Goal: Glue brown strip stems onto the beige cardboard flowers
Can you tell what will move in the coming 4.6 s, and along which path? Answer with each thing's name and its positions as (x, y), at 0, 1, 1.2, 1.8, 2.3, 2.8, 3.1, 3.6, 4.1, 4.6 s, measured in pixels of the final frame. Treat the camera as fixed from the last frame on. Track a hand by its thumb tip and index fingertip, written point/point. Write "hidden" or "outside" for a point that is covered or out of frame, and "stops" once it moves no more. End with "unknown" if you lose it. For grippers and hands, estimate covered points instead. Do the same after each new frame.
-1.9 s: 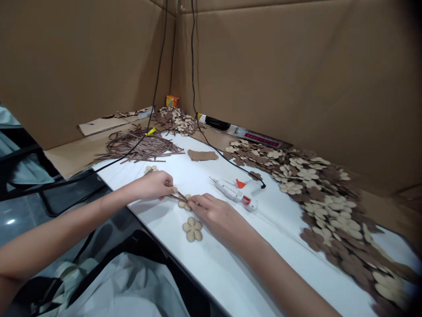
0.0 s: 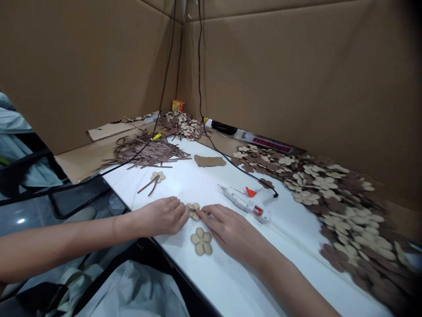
folded brown strip: (192, 210) (191, 210) (186, 207) (184, 206) (185, 207) (185, 208) (185, 208) (185, 208) (188, 215) (187, 215)
left hand: (180, 213)/(188, 213) (177, 218)/(187, 206) (180, 233)/(188, 216) (181, 239)/(190, 220) (179, 239)/(189, 226) (178, 253)/(186, 227) (181, 261)/(188, 231) (181, 261)/(188, 231) (182, 231)/(189, 209) (178, 209)/(187, 209)

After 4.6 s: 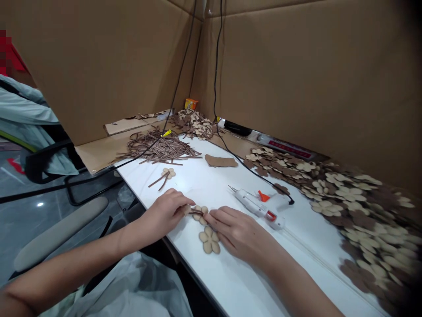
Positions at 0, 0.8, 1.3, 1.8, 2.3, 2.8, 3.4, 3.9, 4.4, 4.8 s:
left hand: (188, 206)/(196, 206) (184, 206)/(194, 205) (187, 214)/(199, 209) (194, 222)/(205, 215) (192, 233)/(203, 215) (189, 234)/(202, 216) (182, 219)/(194, 208) (178, 233)/(191, 219) (177, 230)/(190, 215) (176, 235)/(189, 216)

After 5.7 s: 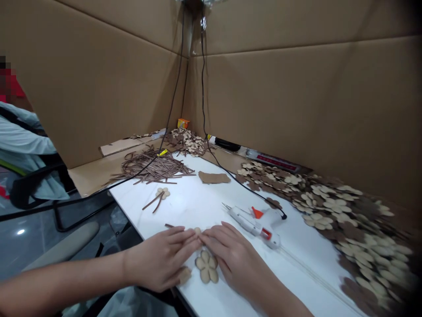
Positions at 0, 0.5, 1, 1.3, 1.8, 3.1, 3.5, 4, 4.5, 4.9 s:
folded brown strip: (170, 226) (176, 216) stops
folded brown strip: hidden hidden (171, 177) (183, 187) (202, 259) (243, 303) (226, 263) (216, 231) (214, 217) (221, 234)
left hand: (189, 272)/(202, 241) (183, 263)/(193, 238) (178, 241)/(189, 232) (180, 254)/(190, 234) (176, 263)/(187, 246) (189, 231)/(204, 224) (189, 235)/(203, 225) (189, 217)/(201, 216) (206, 207)/(214, 198) (240, 225)/(228, 221)
right hand: (216, 244)/(198, 237) (169, 182)/(167, 183) (175, 178)/(175, 180) (193, 181)/(190, 186) (200, 256)/(188, 247) (253, 283)/(252, 274) (243, 245)/(238, 248) (223, 211)/(218, 210) (225, 198)/(220, 196) (231, 207)/(224, 208)

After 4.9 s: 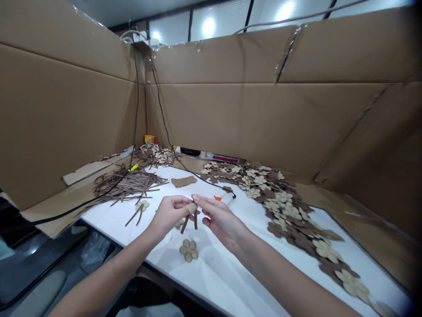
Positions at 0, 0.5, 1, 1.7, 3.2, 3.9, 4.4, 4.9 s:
folded brown strip: (192, 217) (203, 254) (206, 260) (198, 255) (175, 221) (183, 236) (186, 239) (179, 235)
left hand: (201, 206)/(196, 208) (217, 242)/(211, 248) (219, 246)/(221, 266) (202, 242)/(213, 250) (176, 221)/(173, 230) (183, 235)/(177, 241) (185, 239)/(180, 244) (184, 239)/(184, 246)
right hand: (193, 196)/(191, 199) (213, 233)/(216, 243) (217, 244)/(218, 260) (208, 239)/(208, 247) (181, 217)/(178, 224) (197, 250)/(186, 239) (203, 243)/(192, 239) (202, 248)/(190, 245)

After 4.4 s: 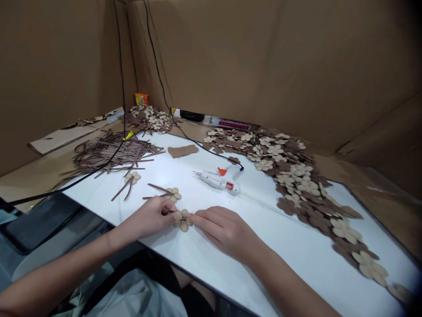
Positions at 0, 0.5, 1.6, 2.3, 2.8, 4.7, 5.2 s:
folded brown strip: (181, 217) (173, 213) (175, 212) (179, 217) (166, 206) (174, 209) (173, 210)
left hand: (181, 216)/(175, 221) (180, 216)/(180, 223) (180, 216)/(179, 222) (182, 217)/(176, 222) (176, 245)/(190, 231) (184, 239)/(194, 230) unknown
right hand: (202, 223)/(189, 218) (201, 229)/(186, 226) (205, 231)/(186, 223) (199, 228)/(184, 224) (200, 225)/(186, 222) unknown

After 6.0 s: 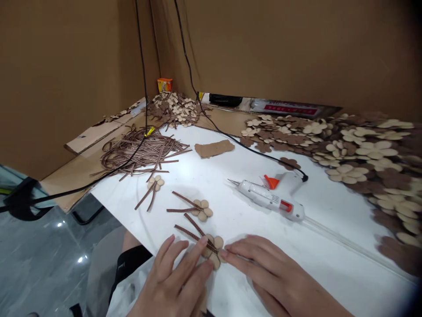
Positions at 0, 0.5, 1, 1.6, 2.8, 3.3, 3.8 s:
folded brown strip: (196, 233) (195, 231) (200, 229) (191, 244) (176, 220) (176, 217) (179, 220)
beige cardboard flower: (214, 251) (215, 248) (216, 247) (206, 267) (198, 228) (200, 227) (200, 230)
left hand: (194, 275)/(211, 261) (197, 278)/(219, 262) (205, 284)/(222, 259) (205, 291)/(216, 282) (200, 253)/(205, 231) (197, 260)/(210, 237) (200, 261)/(214, 236)
right hand: (251, 269)/(222, 257) (247, 274)/(220, 257) (253, 278)/(222, 258) (253, 265)/(226, 253) (229, 256)/(203, 239) (230, 251)/(201, 244) (237, 246)/(210, 247)

